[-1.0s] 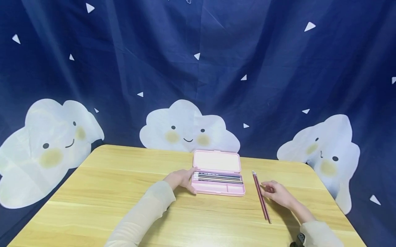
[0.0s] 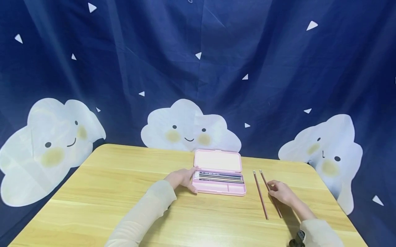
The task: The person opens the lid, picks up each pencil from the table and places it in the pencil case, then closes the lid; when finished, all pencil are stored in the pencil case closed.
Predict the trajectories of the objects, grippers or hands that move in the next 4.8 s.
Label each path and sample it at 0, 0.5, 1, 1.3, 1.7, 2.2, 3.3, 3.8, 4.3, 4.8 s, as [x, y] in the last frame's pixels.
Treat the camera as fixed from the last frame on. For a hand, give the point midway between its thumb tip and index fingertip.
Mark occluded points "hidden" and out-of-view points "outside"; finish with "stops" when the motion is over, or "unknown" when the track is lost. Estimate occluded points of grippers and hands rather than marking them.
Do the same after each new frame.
red pencil: [271, 194] [271, 193] [272, 191] [266, 182] [253, 178] [227, 175] [218, 177] stops
right hand: [269, 189] [269, 190] [270, 188] [262, 182] [249, 178] [228, 178] [218, 178] [218, 177] [228, 176] [244, 177]

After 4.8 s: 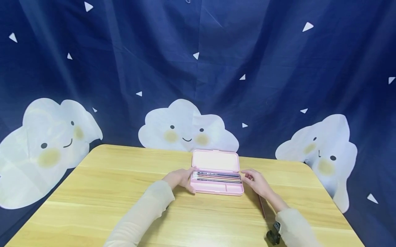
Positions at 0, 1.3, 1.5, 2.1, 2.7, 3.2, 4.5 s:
red pencil: [261, 203] [258, 193] [258, 192] [258, 184] [240, 177] [218, 174] [215, 174]
right hand: [241, 176] [254, 189] [254, 190] [254, 183] [235, 177] [220, 177] [220, 173]

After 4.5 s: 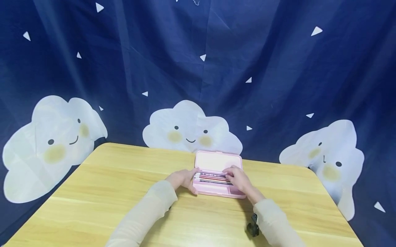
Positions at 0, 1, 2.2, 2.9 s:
left hand: [197, 181] [198, 184] [197, 168] [198, 175]
right hand: [224, 175] [238, 165] [248, 172] [244, 182]

